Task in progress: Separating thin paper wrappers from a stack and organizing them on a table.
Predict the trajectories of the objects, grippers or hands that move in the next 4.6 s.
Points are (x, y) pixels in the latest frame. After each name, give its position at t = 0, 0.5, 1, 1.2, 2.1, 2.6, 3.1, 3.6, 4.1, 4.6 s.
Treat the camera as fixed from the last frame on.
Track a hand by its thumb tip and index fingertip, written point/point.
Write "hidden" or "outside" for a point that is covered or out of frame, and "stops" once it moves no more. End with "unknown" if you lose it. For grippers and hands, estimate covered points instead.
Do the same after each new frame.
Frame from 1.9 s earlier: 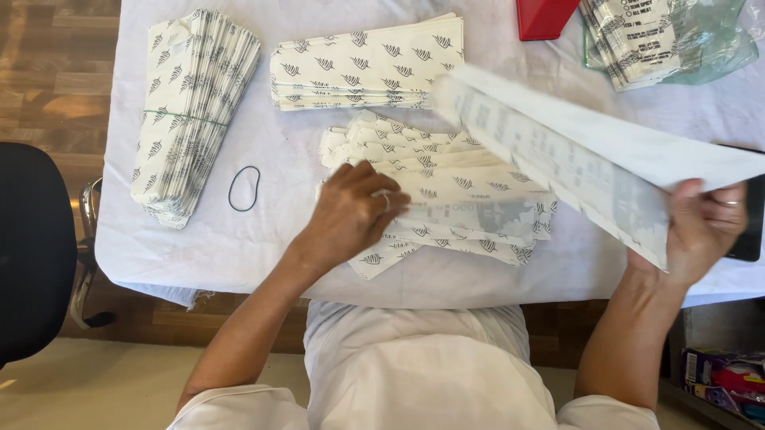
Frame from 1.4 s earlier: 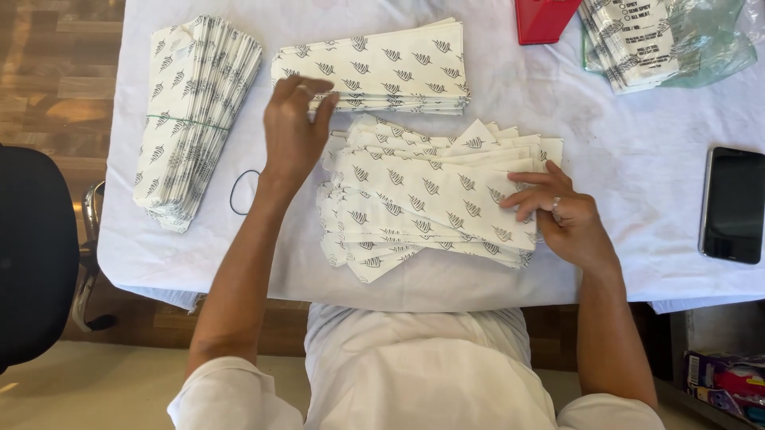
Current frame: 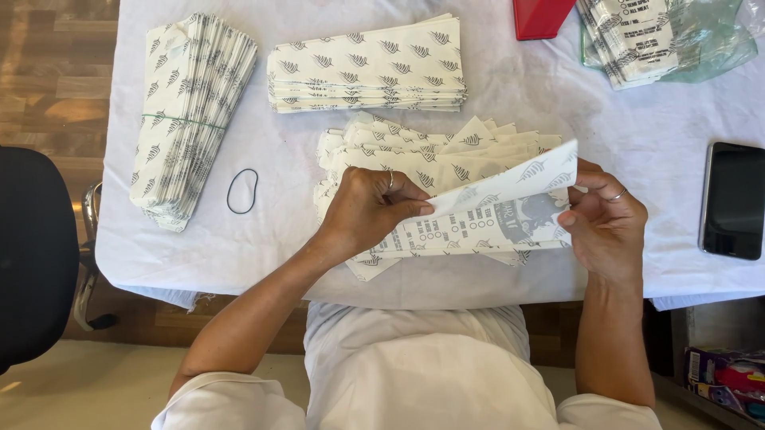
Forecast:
leaf-printed paper wrapper: hidden (501, 183) (436, 227) (440, 177) hidden hidden hidden hidden hidden hidden
leaf-printed paper wrapper: hidden hidden hidden hidden (482, 162) (418, 214) hidden hidden hidden hidden
leaf-printed paper wrapper: (478, 213) (471, 234) (549, 210) (499, 230) (501, 220) (476, 184) (428, 201) (428, 201) hidden hidden
leaf-printed paper wrapper: hidden hidden hidden hidden hidden hidden hidden (493, 178) (476, 208) (523, 208)
left hand: (431, 209)/(426, 203) (432, 217)/(409, 215) (419, 218)/(410, 211) (388, 167)/(398, 175) (399, 204)/(385, 201) (355, 172)/(362, 165) (335, 89)/(344, 84) (415, 182)/(408, 180) (416, 205)/(403, 205) (388, 181)/(382, 179)
right hand: (567, 216)/(570, 178) (555, 224)/(573, 213) (672, 185)/(688, 161) (596, 190)/(614, 202) (612, 218)/(629, 197) (575, 174)/(586, 162) (519, 230)/(514, 206) (583, 190)/(570, 127) (541, 203)/(565, 176) (648, 176)/(661, 188)

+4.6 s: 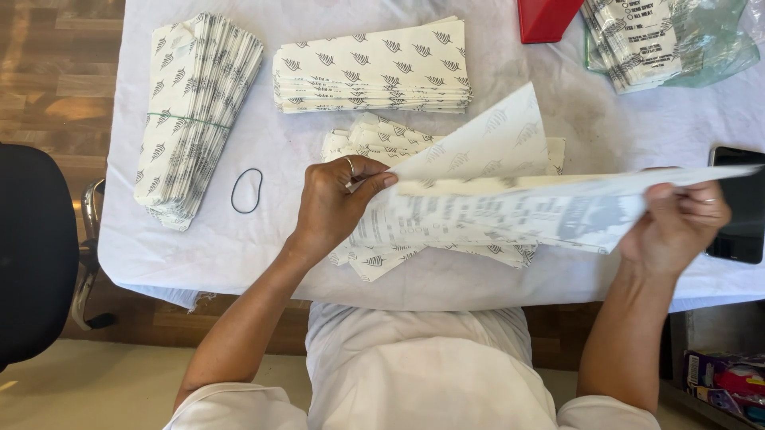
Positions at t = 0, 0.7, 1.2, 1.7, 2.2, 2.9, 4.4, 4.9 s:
leaf-printed paper wrapper: (478, 146) (432, 178) hidden hidden hidden hidden hidden hidden
leaf-printed paper wrapper: (526, 209) (498, 217) (634, 203) (432, 203) (431, 202) hidden hidden hidden
leaf-printed paper wrapper: hidden hidden hidden hidden (372, 68) (477, 230) (517, 226) (483, 218)
left hand: (393, 182)/(388, 179) (413, 219)/(414, 206) (371, 193)/(389, 198) (337, 107)/(334, 90) (344, 107)/(360, 109) (423, 217)/(424, 218) (385, 160)/(391, 171) (414, 222)/(388, 225)
right hand: (651, 178)/(664, 190) (583, 181)/(598, 178) (756, 184)/(735, 173) (536, 202)/(515, 198) (563, 188)/(559, 180) (585, 225)/(559, 184) (618, 185)/(625, 185) (565, 202)/(595, 179)

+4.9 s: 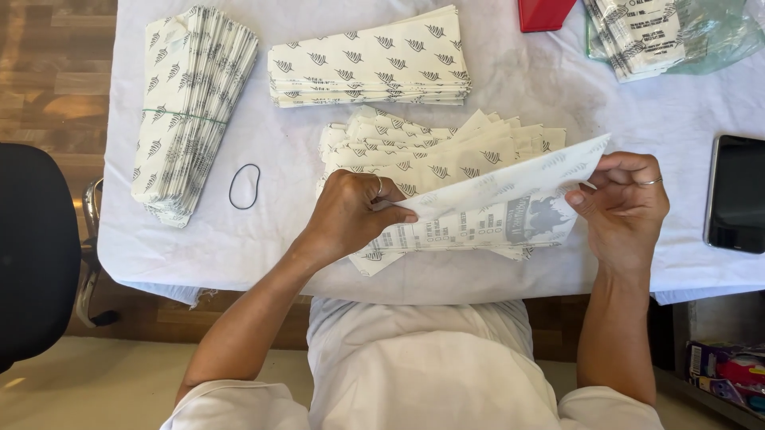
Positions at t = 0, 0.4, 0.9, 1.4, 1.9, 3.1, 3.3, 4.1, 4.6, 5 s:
leaf-printed paper wrapper: hidden (492, 137) (426, 219) hidden hidden hidden hidden hidden hidden hidden
leaf-printed paper wrapper: (484, 209) (521, 200) (503, 190) (424, 191) (424, 191) hidden hidden hidden hidden hidden
leaf-printed paper wrapper: hidden hidden hidden hidden (493, 123) (469, 148) (429, 190) (440, 170) hidden hidden
leaf-printed paper wrapper: hidden hidden hidden hidden hidden hidden hidden hidden (463, 152) (422, 216)
leaf-printed paper wrapper: hidden hidden hidden hidden (495, 171) (501, 204) (549, 170) (482, 213) (568, 184) (486, 184)
left hand: (415, 215)/(389, 219) (386, 184)/(377, 183) (366, 189)/(358, 188) (351, 97)/(353, 61) (417, 178)/(408, 177) (400, 175)/(395, 175) (394, 172)/(405, 171) (415, 214)/(402, 215) (379, 181)/(370, 184) (354, 174)/(351, 182)
right hand: (568, 193)/(599, 169) (663, 185)/(691, 165) (600, 175)/(609, 156) (567, 190)/(522, 190) (559, 178)/(569, 123) (613, 206)/(623, 185) (684, 183)/(685, 177) (571, 196)/(604, 173) (719, 180)/(718, 159) (596, 175)/(608, 176)

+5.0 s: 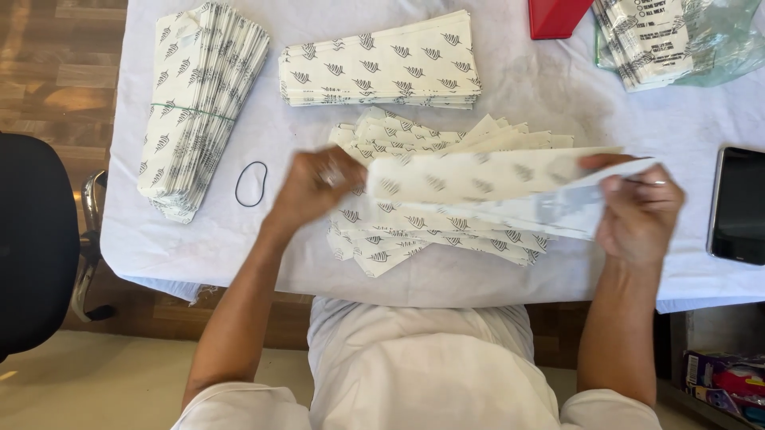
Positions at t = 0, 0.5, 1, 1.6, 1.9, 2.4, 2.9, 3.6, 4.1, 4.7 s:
leaf-printed paper wrapper: (496, 189) (438, 198) (438, 198) (438, 198) hidden hidden hidden hidden hidden hidden
leaf-printed paper wrapper: hidden hidden hidden hidden hidden (529, 160) (524, 169) (462, 182) (462, 182) hidden
leaf-printed paper wrapper: hidden hidden (410, 61) (511, 129) (514, 194) (499, 224) (485, 227) (511, 249) (488, 221) (583, 216)
left hand: (364, 175)/(361, 182) (355, 98)/(367, 74) (363, 61)/(360, 90) (446, 152)/(429, 164) (462, 209)/(449, 207) (446, 210)/(438, 209) (440, 201)/(429, 208) (415, 192)/(421, 194) (431, 229)/(420, 228) (394, 177)/(411, 184)
right hand: (605, 183)/(617, 184) (575, 209)/(531, 200) (553, 181)/(548, 165) (578, 179)/(588, 133) (593, 196)/(569, 167) (599, 209)/(585, 171) (551, 222)/(564, 203) (592, 202)/(605, 189) (565, 208)/(587, 177) (681, 198)/(699, 198)

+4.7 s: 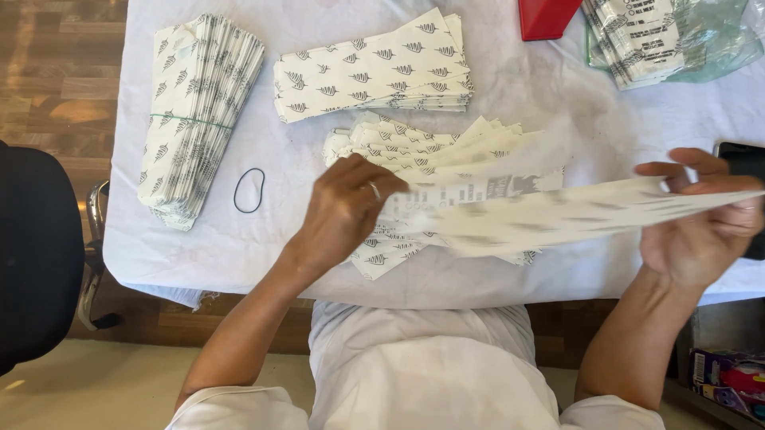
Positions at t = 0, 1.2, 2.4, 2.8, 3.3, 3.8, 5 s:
leaf-printed paper wrapper: (574, 215) (440, 198) hidden hidden hidden hidden hidden
leaf-printed paper wrapper: hidden hidden (457, 191) (443, 181) (443, 181) hidden hidden
leaf-printed paper wrapper: hidden (460, 127) (517, 246) (493, 227) (487, 222) (516, 209) (430, 191)
left hand: (386, 181)/(403, 187) (399, 147)/(390, 144) (406, 193)/(412, 201) (382, 176)/(394, 165) (425, 228)/(420, 224) (383, 173)/(379, 172) (352, 90)/(352, 95)
right hand: (672, 195)/(690, 195) (571, 178)/(579, 141) (672, 198)/(693, 200) (598, 187)/(618, 184) (559, 206)/(592, 170) (650, 205)/(662, 193) (483, 231)/(484, 213)

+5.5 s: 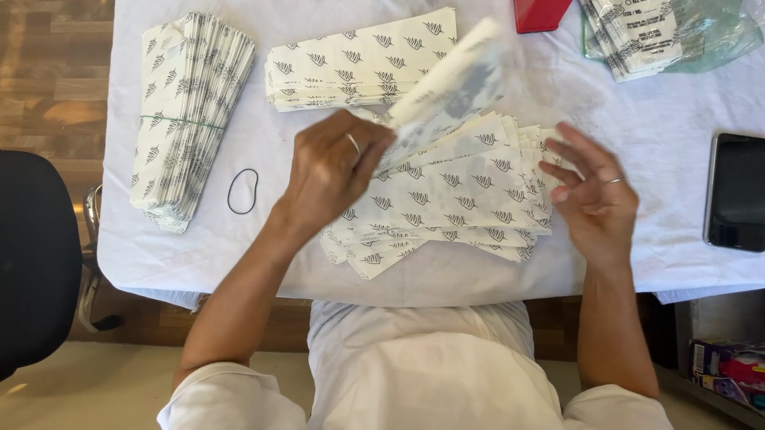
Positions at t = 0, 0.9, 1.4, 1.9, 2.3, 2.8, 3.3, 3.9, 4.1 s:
leaf-printed paper wrapper: hidden (493, 139) (504, 154) (496, 158) (450, 167) (450, 167) hidden hidden hidden
leaf-printed paper wrapper: hidden (505, 164) (510, 181) hidden hidden hidden (448, 211) hidden hidden
leaf-printed paper wrapper: (442, 96) (540, 208) (479, 220) (483, 224) (555, 208) (531, 200) (585, 175) (427, 197) (430, 196)
left hand: (391, 136)/(369, 154) (413, 181)/(390, 185) (429, 204)/(396, 205) (419, 192)/(390, 196) (368, 193)/(371, 204) (398, 204)/(405, 183) (364, 188)/(372, 190) (318, 128)/(303, 161) (363, 115)/(346, 116)
right hand: (551, 190)/(559, 187) (621, 211)/(627, 200) (559, 219)/(579, 208) (579, 230)/(611, 213) (694, 210)/(732, 183) (632, 184)/(663, 175) (728, 178)/(764, 175) (527, 190)/(509, 204) (529, 191)/(514, 201)

